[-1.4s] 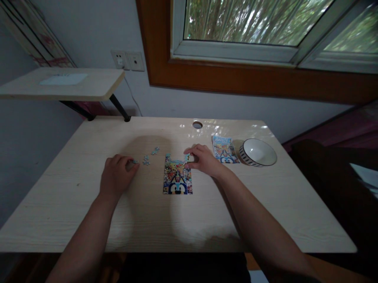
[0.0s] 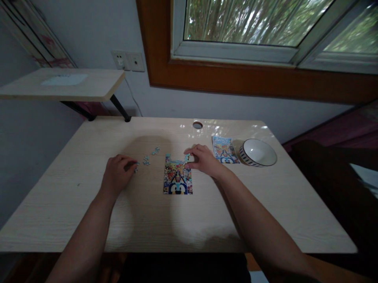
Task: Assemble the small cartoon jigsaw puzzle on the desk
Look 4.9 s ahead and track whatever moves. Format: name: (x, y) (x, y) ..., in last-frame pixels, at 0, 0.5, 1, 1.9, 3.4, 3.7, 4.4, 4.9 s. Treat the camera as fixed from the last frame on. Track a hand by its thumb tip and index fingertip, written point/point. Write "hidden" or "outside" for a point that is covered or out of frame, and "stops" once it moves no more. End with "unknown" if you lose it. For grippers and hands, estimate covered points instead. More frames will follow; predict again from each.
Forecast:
small light blue jigsaw piece: (136, 162) (137, 163) (154, 160) (173, 160) (176, 163) stops
left hand: (136, 163)/(136, 163) (138, 164)/(137, 163) (154, 162)/(153, 156) (172, 162)/(171, 155) (166, 167)/(174, 163) (167, 166)/(174, 162) stops
right hand: (185, 167)/(185, 154) (185, 167)/(184, 155) (182, 160)/(181, 156) (179, 162)/(177, 163) (181, 158)/(182, 158) stops

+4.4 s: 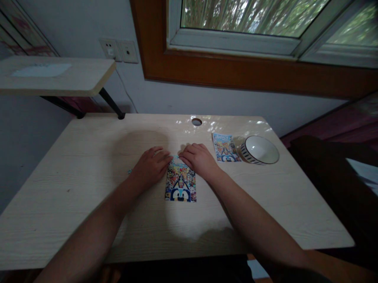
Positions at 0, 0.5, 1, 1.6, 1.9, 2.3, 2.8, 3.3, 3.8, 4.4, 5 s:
small light blue jigsaw piece: (155, 148) (155, 148) (155, 148) (155, 148) (155, 148) (155, 148) (155, 148) (155, 148) (155, 148) (155, 148) (160, 157)
left hand: (167, 165)/(173, 158) (166, 165)/(173, 159) (164, 164)/(171, 159) (138, 148)/(145, 147) (138, 153)/(140, 151) (142, 158)/(143, 156) (145, 159)/(145, 159) (149, 158)/(150, 157) (151, 154)/(152, 152) (153, 156)/(154, 154) (157, 160)/(161, 155)
right hand: (180, 158)/(180, 156) (180, 159)/(179, 156) (182, 157)/(179, 154) (191, 146)/(187, 148) (192, 145)/(189, 147) (191, 146)/(188, 148) (190, 147)/(186, 149) stops

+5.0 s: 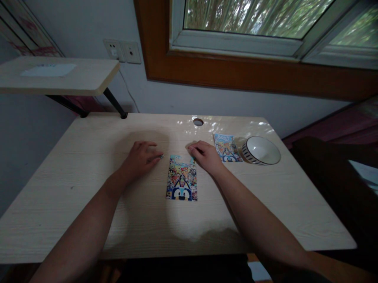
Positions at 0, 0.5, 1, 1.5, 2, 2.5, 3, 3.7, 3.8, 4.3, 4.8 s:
left hand: (158, 159)/(162, 154) (147, 151)/(153, 150) (148, 158)/(149, 158) (147, 162)/(147, 163) (146, 168)/(146, 166) (150, 165)/(150, 165) (151, 168)/(153, 164) (152, 168)/(151, 166) stops

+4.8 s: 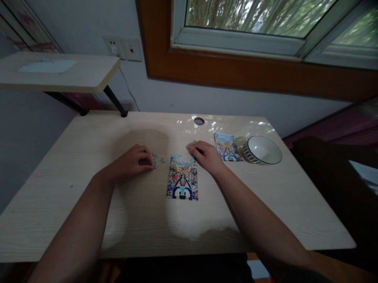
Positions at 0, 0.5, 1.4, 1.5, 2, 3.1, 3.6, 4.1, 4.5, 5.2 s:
small light blue jigsaw piece: (152, 160) (152, 160) (152, 160) (152, 160) hidden (158, 159) (162, 160) stops
left hand: (153, 168)/(151, 167) (153, 168)/(151, 167) (151, 164)/(150, 166) (151, 164)/(150, 165) (152, 168)/(152, 165) (153, 164)/(155, 161) (157, 165)/(160, 165) (145, 151)/(148, 149) (151, 155)/(154, 153) (158, 160)/(162, 156)

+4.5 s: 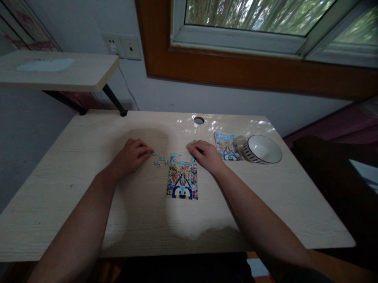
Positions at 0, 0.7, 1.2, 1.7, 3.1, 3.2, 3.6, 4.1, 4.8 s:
small light blue jigsaw piece: (155, 153) (162, 155) (162, 156) (162, 157) (162, 158) (162, 158) (164, 157) (173, 161) (180, 158)
left hand: (151, 154)/(154, 152) (158, 159)/(162, 155) (159, 161)/(162, 157) (160, 161)/(162, 158) (160, 161)/(161, 159) (160, 161)/(161, 159) (163, 158)/(163, 153) (173, 164)/(171, 161) (167, 163)/(176, 159)
right hand: (190, 148)/(188, 151) (190, 148)/(188, 151) (190, 148)/(187, 151) (190, 148)/(188, 151) (190, 148)/(188, 151) (190, 148)/(188, 151) (185, 154)/(183, 154) (176, 168)/(174, 162) (180, 161)/(182, 158)

